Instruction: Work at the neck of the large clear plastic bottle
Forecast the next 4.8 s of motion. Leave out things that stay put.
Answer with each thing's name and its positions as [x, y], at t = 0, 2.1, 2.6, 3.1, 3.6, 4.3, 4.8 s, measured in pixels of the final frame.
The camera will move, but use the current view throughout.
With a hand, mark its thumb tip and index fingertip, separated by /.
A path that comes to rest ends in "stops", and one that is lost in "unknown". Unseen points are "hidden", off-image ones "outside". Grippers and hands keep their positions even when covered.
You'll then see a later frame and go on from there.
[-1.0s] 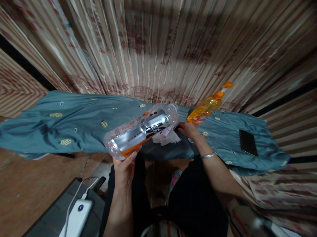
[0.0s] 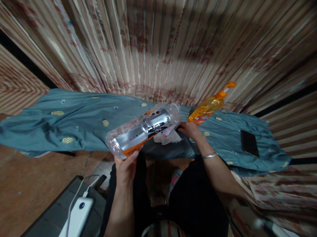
large clear plastic bottle with silver and orange label: [142, 130] [141, 129] [138, 130] [137, 130] [136, 130] stops
left hand: [138, 150]/[125, 135] [135, 148]/[123, 135] [134, 148]/[120, 134] stops

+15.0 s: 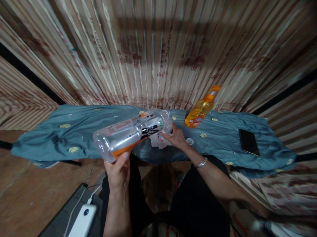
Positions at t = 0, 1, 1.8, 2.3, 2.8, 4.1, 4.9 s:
left hand: [130, 150]/[118, 139] [129, 149]/[119, 139] [128, 145]/[121, 137] [126, 144]/[116, 132] [127, 146]/[116, 135] [128, 147]/[117, 136] [126, 148]/[117, 138]

